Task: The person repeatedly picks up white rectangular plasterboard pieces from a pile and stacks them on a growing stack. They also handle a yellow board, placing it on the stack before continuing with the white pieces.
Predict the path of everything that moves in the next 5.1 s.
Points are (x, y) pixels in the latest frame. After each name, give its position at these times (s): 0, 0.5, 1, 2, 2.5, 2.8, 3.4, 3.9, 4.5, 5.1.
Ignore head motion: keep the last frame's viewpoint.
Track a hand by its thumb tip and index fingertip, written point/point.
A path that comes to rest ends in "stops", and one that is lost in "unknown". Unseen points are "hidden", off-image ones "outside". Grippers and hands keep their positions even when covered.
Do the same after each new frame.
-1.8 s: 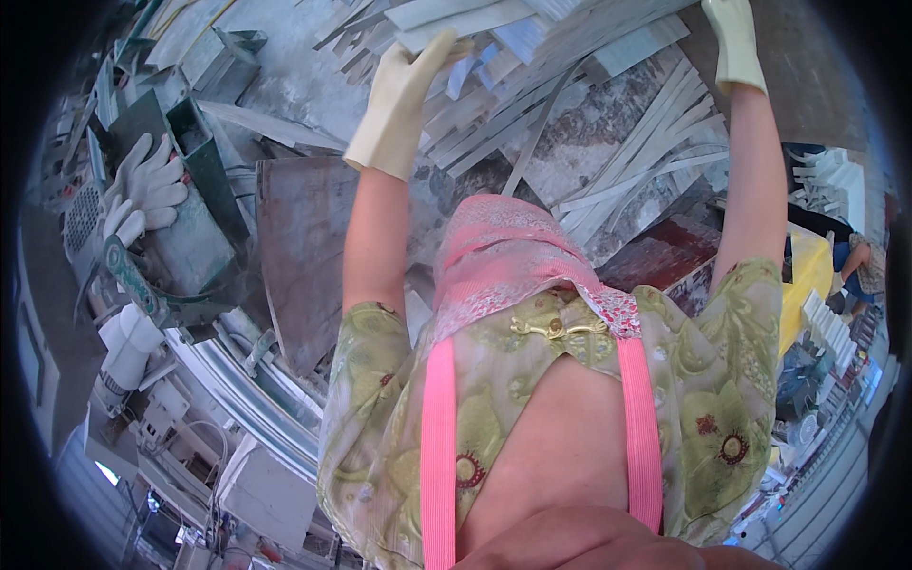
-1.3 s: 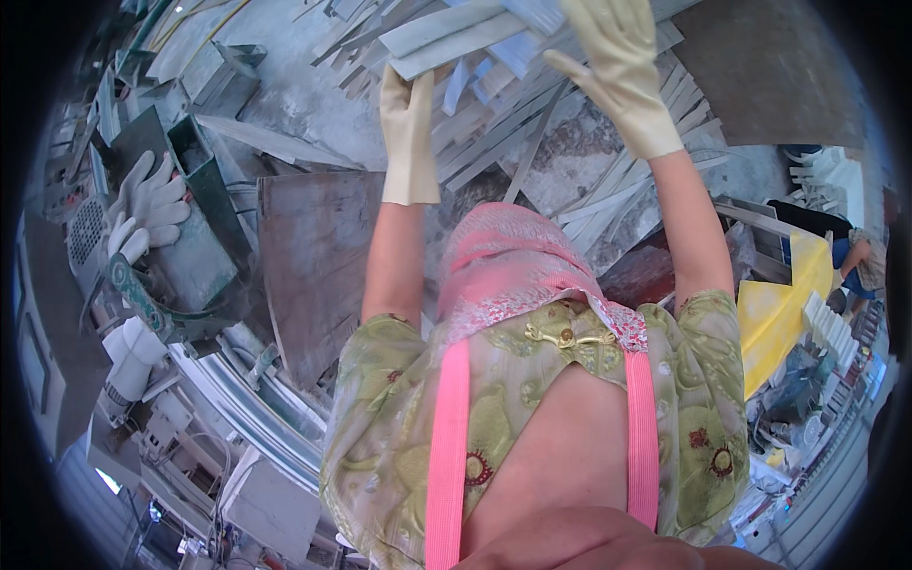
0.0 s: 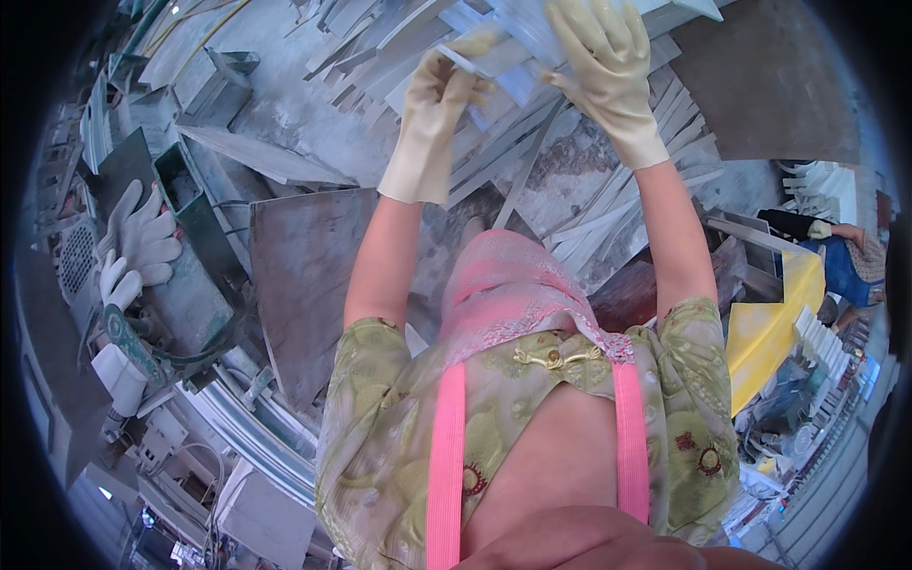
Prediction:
long grey-white spacer strip: hidden hidden hidden (450, 65) (454, 40) (476, 42) (485, 37) hidden hidden hidden
left hand: (463, 65)/(472, 51) (505, 76)/(491, 78) (499, 69)/(486, 73) (455, 133)/(461, 131) (444, 52)/(461, 35) (471, 54)/(463, 62) (489, 43)/(469, 50) (499, 12)/(481, 2) (541, 2)/(522, 19) outside/(522, 19)
right hand: (547, 73)/(554, 15) (553, 77)/(553, 14) (548, 72)/(544, 13) (551, 73)/(546, 8) (556, 73)/(553, 10) (552, 75)/(555, 13) (546, 77)/(551, 17) (548, 77)/(551, 15) (672, 42)/(676, 33) (673, 7)/(687, 12)

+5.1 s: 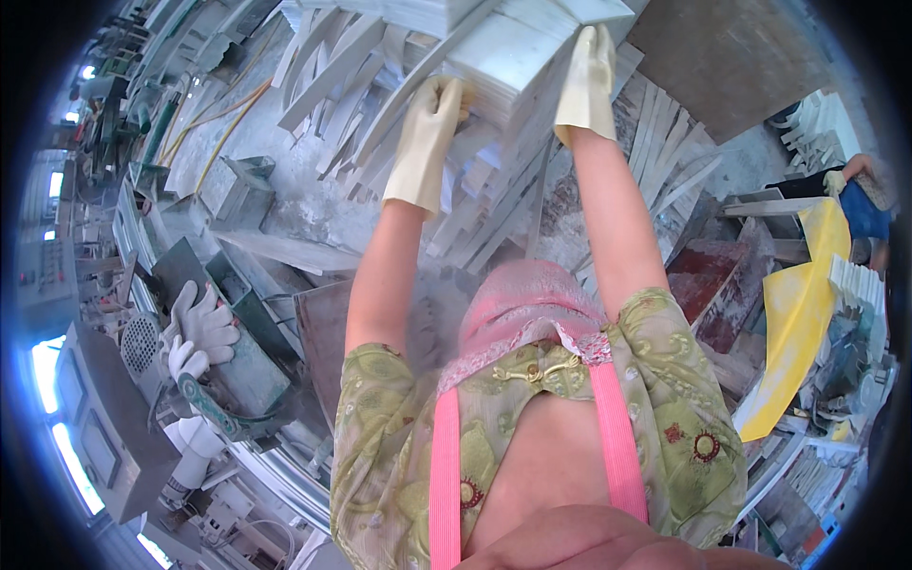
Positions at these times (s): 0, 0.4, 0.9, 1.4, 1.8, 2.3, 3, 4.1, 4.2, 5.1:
glossy white rectangular tile: (598, 9) (584, 4) (558, 37) (519, 44) (499, 41) (499, 41) hidden hidden hidden hidden
left hand: (459, 80)/(467, 94) (463, 194)/(475, 190) (496, 209)/(509, 206) (484, 176)/(497, 171) (474, 130)/(482, 122) (471, 126)/(481, 116) (676, 410)/(672, 394) (730, 477)/(723, 474) (735, 476)/(727, 473) (741, 504)/(737, 497)
right hand: (586, 26)/(604, 21) outside (598, 31)/(589, 34) (553, 43)/(569, 61) (500, 77)/(517, 44) (496, 63)/(519, 30) (664, 392)/(661, 369) (698, 531)/(705, 541) (702, 525)/(710, 534) (729, 507)/(747, 502)

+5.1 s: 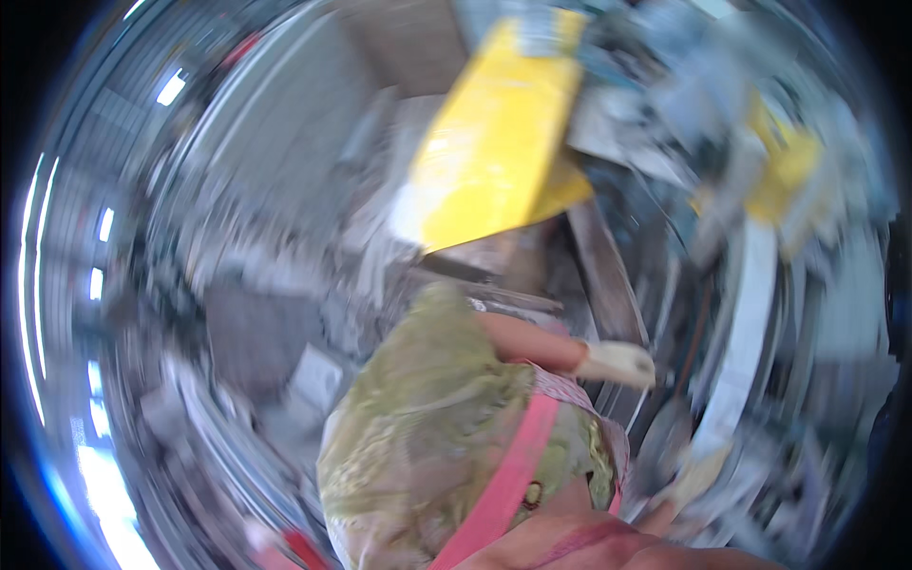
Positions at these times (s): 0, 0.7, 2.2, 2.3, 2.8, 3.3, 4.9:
small bundle of white tiles: hidden (662, 317) (438, 152) (436, 163) (459, 181) (482, 181) (479, 184)
white rectangular tile: (702, 435) (702, 435) (729, 393) (737, 381) (701, 318) (482, 183) hidden
left hand: (650, 389)/(647, 383) (627, 300)/(614, 318) (448, 161)/(437, 173) (451, 172)/(447, 164) (462, 164)/(461, 173) (490, 168)/(491, 194) (487, 176)/(476, 176)
right hand: (690, 427)/(732, 404) (640, 344)/(683, 289) (710, 406)/(735, 379) (715, 394)/(741, 371) (718, 309)/(715, 307) (471, 190)/(491, 181) (749, 319)/(764, 289)

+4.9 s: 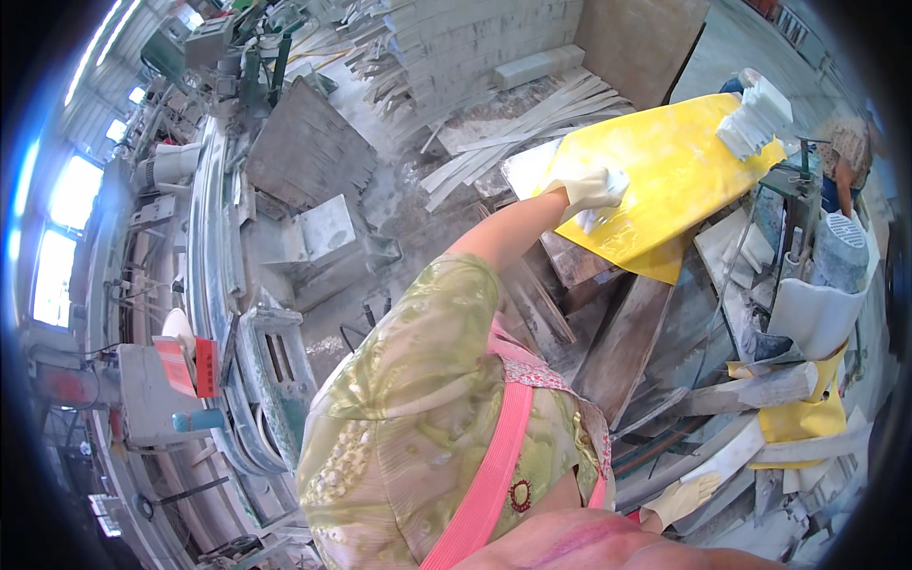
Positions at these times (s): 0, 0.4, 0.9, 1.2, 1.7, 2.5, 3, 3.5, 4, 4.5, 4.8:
small bundle of white tiles: (604, 197) (604, 197) (610, 196) (599, 200) (590, 194) (600, 197) (600, 194) (612, 193) (627, 207) (631, 204) (638, 218)
white rectangular tile: (705, 476) (708, 405) (609, 216) hidden hidden hidden hidden hidden hidden hidden hidden
white rectangular tile: hidden hidden hidden hidden (744, 436) (660, 500) (667, 500) (678, 494) (703, 449) (662, 240) (629, 244)
left hand: (618, 199)/(607, 189) (626, 209)/(616, 201) (623, 204)/(621, 197) (620, 205)/(603, 177) (606, 190)/(598, 167) (622, 193)/(617, 179) (622, 191)/(615, 177) (627, 207)/(611, 177) (639, 219)/(620, 206) (624, 231)/(630, 214) (647, 216)/(617, 211)
right hand: (689, 482)/(718, 472) (704, 420)/(723, 399) (600, 193)/(624, 191) (665, 304)/(679, 297) (745, 417)/(753, 439) (640, 508)/(667, 511) (631, 519)/(655, 518) (656, 500)/(690, 496) (710, 447)/(720, 440) (640, 220)/(648, 222) (613, 231)/(625, 226)

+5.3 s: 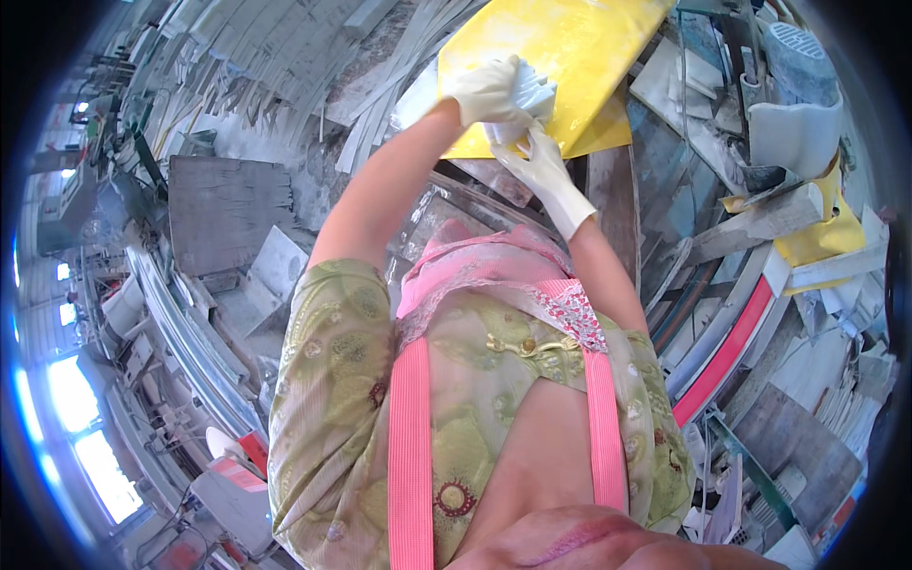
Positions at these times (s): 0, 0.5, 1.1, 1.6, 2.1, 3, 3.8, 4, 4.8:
small bundle of white tiles: (523, 103) (514, 103) (520, 99) (524, 99) (535, 96) (249, 173) (331, 61) (356, 49) (356, 42)
left hand: (533, 123)/(510, 72) (500, 96)/(459, 83) (497, 95)/(465, 90) (513, 127)/(500, 84) (529, 117)/(506, 87) (236, 169)/(249, 166) (329, 60)/(326, 58) (347, 53)/(356, 40) (350, 41)/(358, 31)
right hand: (502, 141)/(519, 126) (557, 59)/(527, 59) (548, 67)/(530, 65) (542, 67)/(521, 66) (580, 90)/(567, 82) (585, 132)/(598, 113) (368, 123)/(375, 131) (356, 149)/(364, 156) (353, 154)/(357, 167)

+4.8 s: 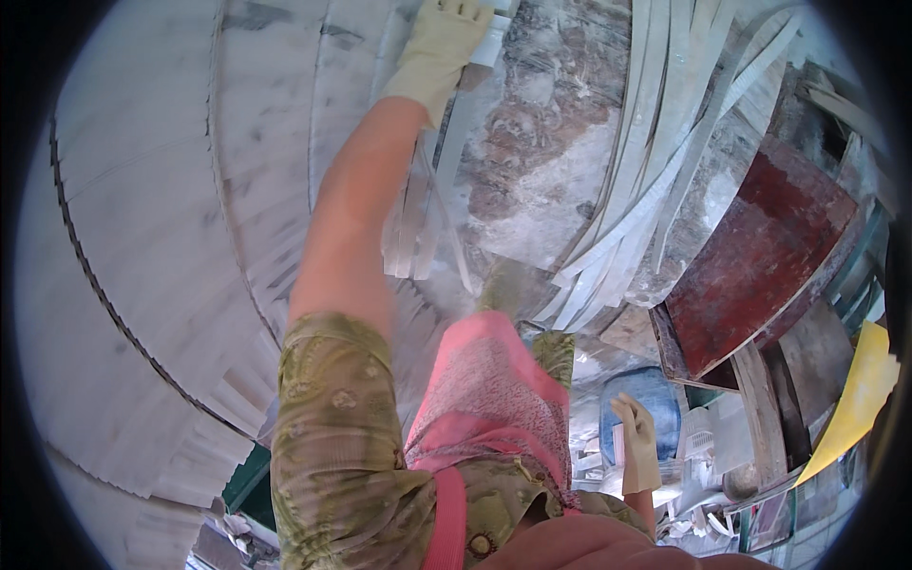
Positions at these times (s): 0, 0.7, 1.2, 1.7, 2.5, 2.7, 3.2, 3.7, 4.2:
small bundle of white tiles: (482, 37) (465, 33) (467, 35) (484, 37) (472, 20) stops
thin grey spacer strip: hidden (419, 103) (418, 105) (421, 114) (428, 134) (434, 141) stops
long narrow white strip: hidden hidden hidden hidden hidden (668, 200) (709, 199) (694, 222) (694, 222)
long narrow white strip: (684, 145) (684, 145) (684, 145) (684, 145) (684, 145) (684, 145) (659, 160) (584, 160) (593, 156)
left hand: (463, 38)/(474, 4) (498, 117)/(497, 85) (422, 177)/(417, 168) (424, 191)/(425, 177) (451, 182)/(447, 171) (538, 228)/(529, 208) (575, 243)/(567, 233) (538, 201)/(543, 212) (545, 207)/(550, 213)
right hand: (623, 406)/(619, 399) (608, 177)/(601, 155) (476, 46)/(500, 19) (434, 78)/(431, 42) (660, 176)/(677, 170) (654, 215)/(661, 214) (671, 245)/(662, 244) (641, 239)/(651, 239) (612, 242)/(622, 230)

